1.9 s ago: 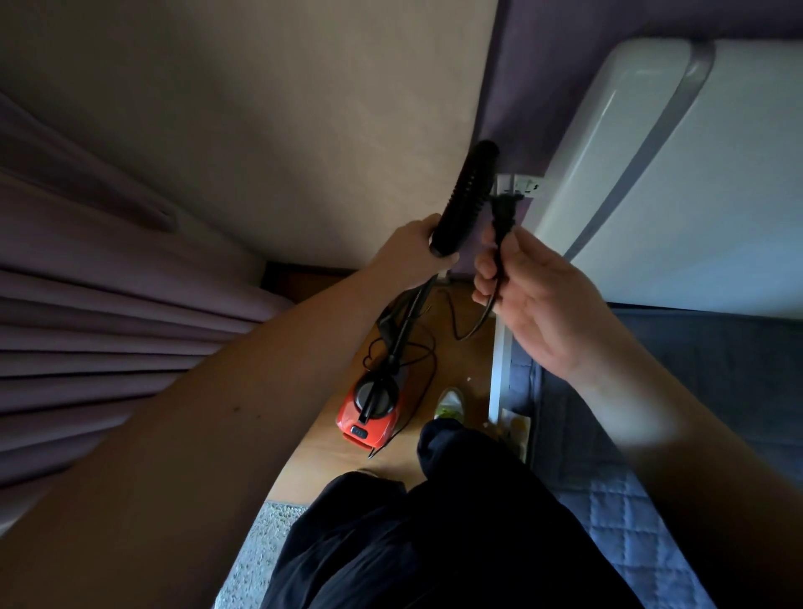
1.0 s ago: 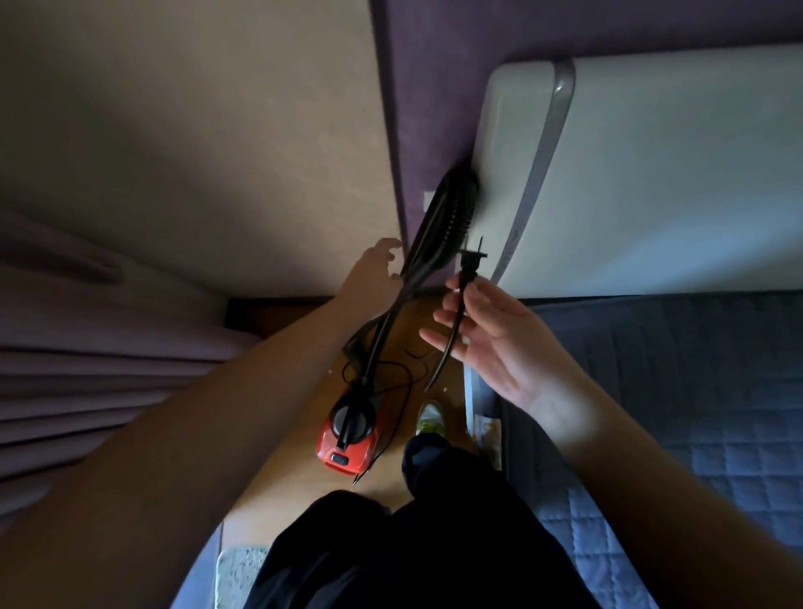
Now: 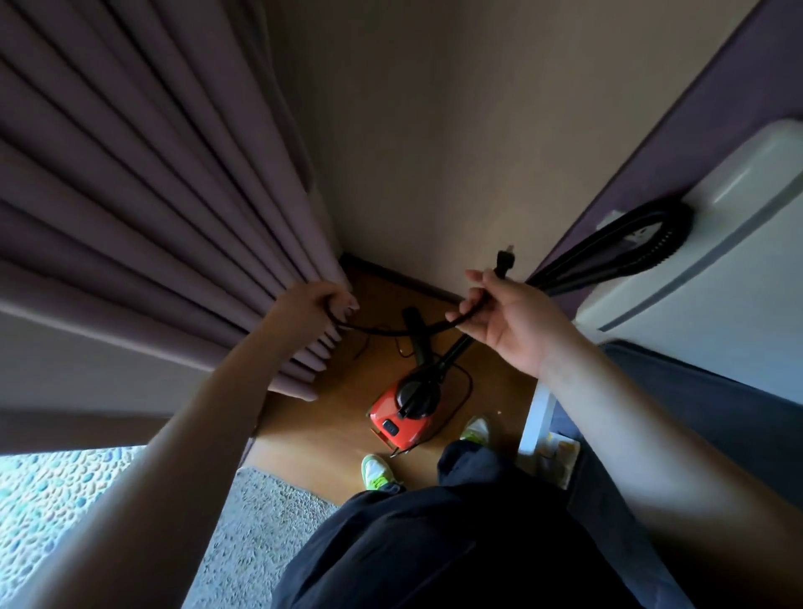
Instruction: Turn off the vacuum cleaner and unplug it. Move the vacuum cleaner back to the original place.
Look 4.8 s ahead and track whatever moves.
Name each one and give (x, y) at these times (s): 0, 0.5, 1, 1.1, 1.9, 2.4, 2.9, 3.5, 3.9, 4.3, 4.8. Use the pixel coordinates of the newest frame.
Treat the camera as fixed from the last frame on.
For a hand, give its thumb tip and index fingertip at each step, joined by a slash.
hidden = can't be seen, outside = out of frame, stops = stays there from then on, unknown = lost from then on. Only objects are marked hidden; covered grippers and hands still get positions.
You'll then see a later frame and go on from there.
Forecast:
black power cord with plug: (439, 326) (384, 370) (379, 329) (387, 328) (388, 336) (423, 356) (390, 345) (351, 359) (386, 392) (402, 370) (391, 351)
left hand: (333, 306)/(352, 304) (361, 377)/(378, 392) (355, 353)/(353, 307) (383, 358)/(389, 328) (399, 367)/(375, 357) (423, 389)/(419, 381) (406, 333)/(403, 344) (367, 346)/(363, 353) (401, 376)/(402, 389) (398, 378)/(389, 381) (389, 357)/(391, 355)
right hand: (482, 273)/(464, 278) (393, 314)/(369, 326) (367, 335)/(359, 341) (376, 337)/(366, 350) (393, 311)/(371, 319) (418, 357)/(415, 354) (441, 327)/(436, 338) (373, 373)/(369, 363) (390, 397)/(394, 386) (415, 395)/(432, 366) (408, 364)/(400, 368)

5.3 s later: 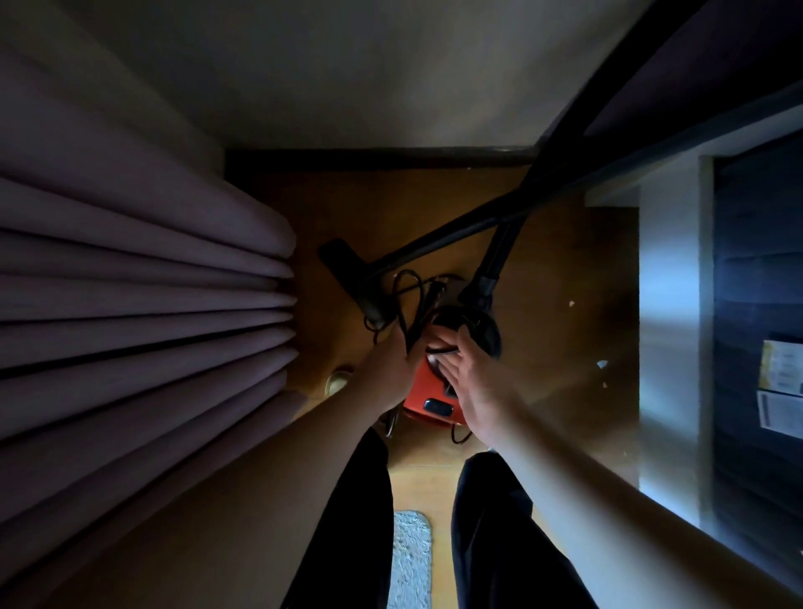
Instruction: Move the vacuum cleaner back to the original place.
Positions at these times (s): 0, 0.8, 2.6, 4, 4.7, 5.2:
red and black canister vacuum cleaner: (445, 370) (445, 370) (448, 357) (521, 418) outside hidden
black vacuum wand with hose and floor nozzle: (590, 170) (590, 170) (500, 208) (663, 300) hidden hidden
black power cord with plug: (414, 326) (480, 334) (496, 375) (615, 416) hidden hidden
left hand: (427, 331)/(411, 327) (457, 346)/(454, 329) (454, 254)/(470, 219) (563, 374)/(548, 342) unknown
right hand: (451, 329)/(422, 332) (454, 332)/(457, 326) (479, 347)/(475, 342) (596, 356)/(578, 387) unknown

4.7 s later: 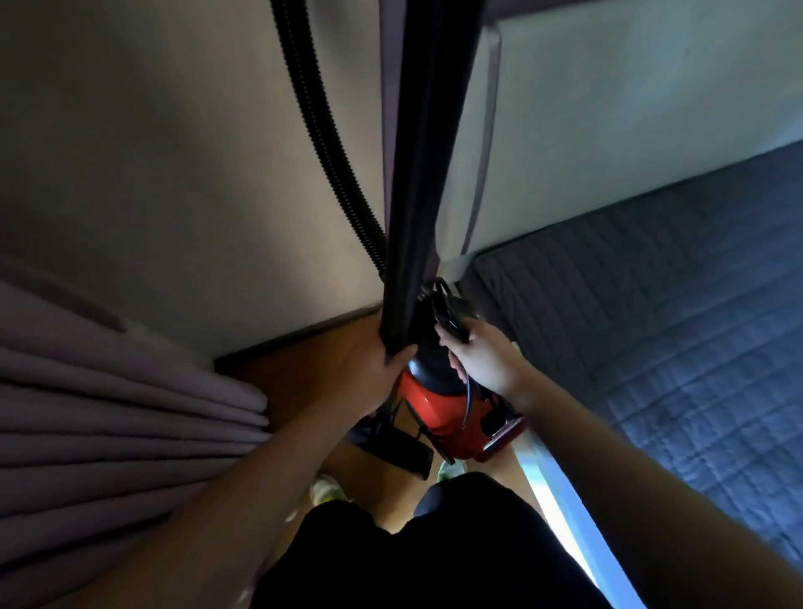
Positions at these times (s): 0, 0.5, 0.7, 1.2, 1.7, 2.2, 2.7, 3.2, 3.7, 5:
red and black canister vacuum cleaner: (449, 393) (485, 361) (496, 360) (481, 440) outside outside hidden hidden hidden hidden
black vacuum wand with hose and floor nozzle: (408, 264) (435, 190) (443, 161) (498, 207) outside hidden hidden hidden hidden hidden
black power cord with plug: (458, 339) (496, 302) (505, 288) (530, 345) outside hidden hidden hidden hidden hidden
left hand: (415, 344)/(397, 317) (438, 293)/(415, 262) (442, 277)/(421, 240) (465, 319)/(459, 272) outside/(785, 606) unknown
right hand: (435, 326)/(444, 352) (465, 267)/(464, 298) (477, 262)/(476, 294) (484, 340)/(491, 351) outside unknown

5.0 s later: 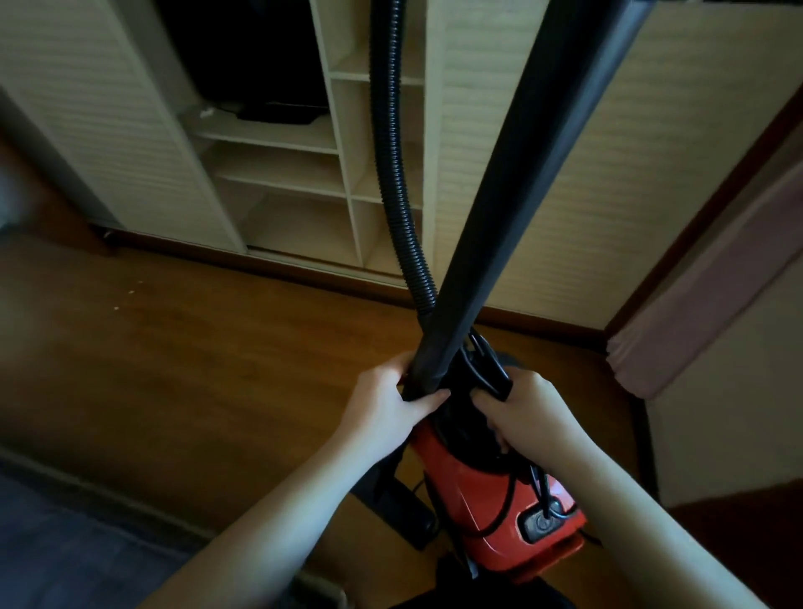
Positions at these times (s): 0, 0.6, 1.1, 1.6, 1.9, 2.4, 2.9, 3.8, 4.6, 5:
red and black canister vacuum cleaner: (489, 477) (335, 308) (176, 247) (103, 189) (21, 179) outside outside outside outside outside
black vacuum wand with hose and floor nozzle: (455, 308) (246, 207) (79, 181) (29, 144) outside outside outside outside outside outside
black power cord with plug: (494, 380) (312, 250) (157, 200) (77, 159) outside outside outside outside outside outside
left hand: (448, 390)/(441, 365) (276, 266)/(264, 248) (116, 221)/(97, 202) (56, 178)/(41, 167) outside outside outside outside outside outside
right hand: (476, 391)/(483, 404) (300, 264)/(313, 271) (144, 213)/(143, 204) (68, 170)/(71, 170) outside outside outside outside outside outside

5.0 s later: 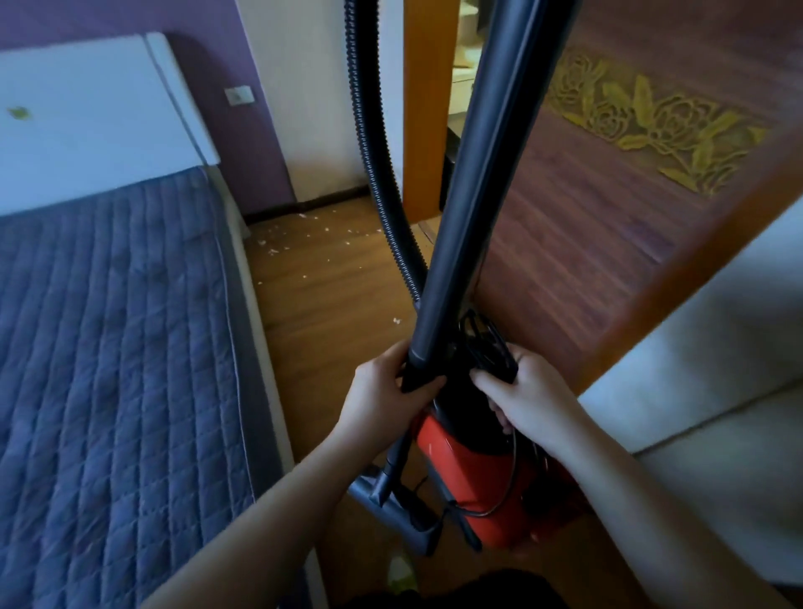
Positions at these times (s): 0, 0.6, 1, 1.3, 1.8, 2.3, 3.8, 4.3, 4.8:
red and black canister vacuum cleaner: (487, 450) (429, 239) (394, 194) (344, 172) (296, 138) (285, 105) (273, 120) (276, 170) (286, 200)
black vacuum wand with hose and floor nozzle: (444, 295) (379, 158) (328, 115) (292, 99) (248, 75) (224, 53) (219, 78) (230, 122) (244, 147)
black power cord with plug: (493, 357) (422, 186) (384, 151) (339, 138) (293, 109) (275, 86) (271, 115) (276, 166) (285, 196)
left hand: (441, 379)/(434, 346) (388, 215)/(381, 197) (345, 162)/(334, 150) (302, 137)/(292, 126) (259, 105)/(251, 97) (238, 77)/(229, 74) (237, 93)/(229, 92) (246, 132)/(239, 132) (256, 154)/(249, 153)
right hand: (471, 369)/(472, 372) (407, 196)/(408, 197) (374, 158)/(375, 160) (329, 145)/(331, 144) (286, 116)/(286, 113) (272, 92)/(274, 94) (264, 114)/(270, 122) (270, 164)/(276, 171) (280, 196)/(283, 200)

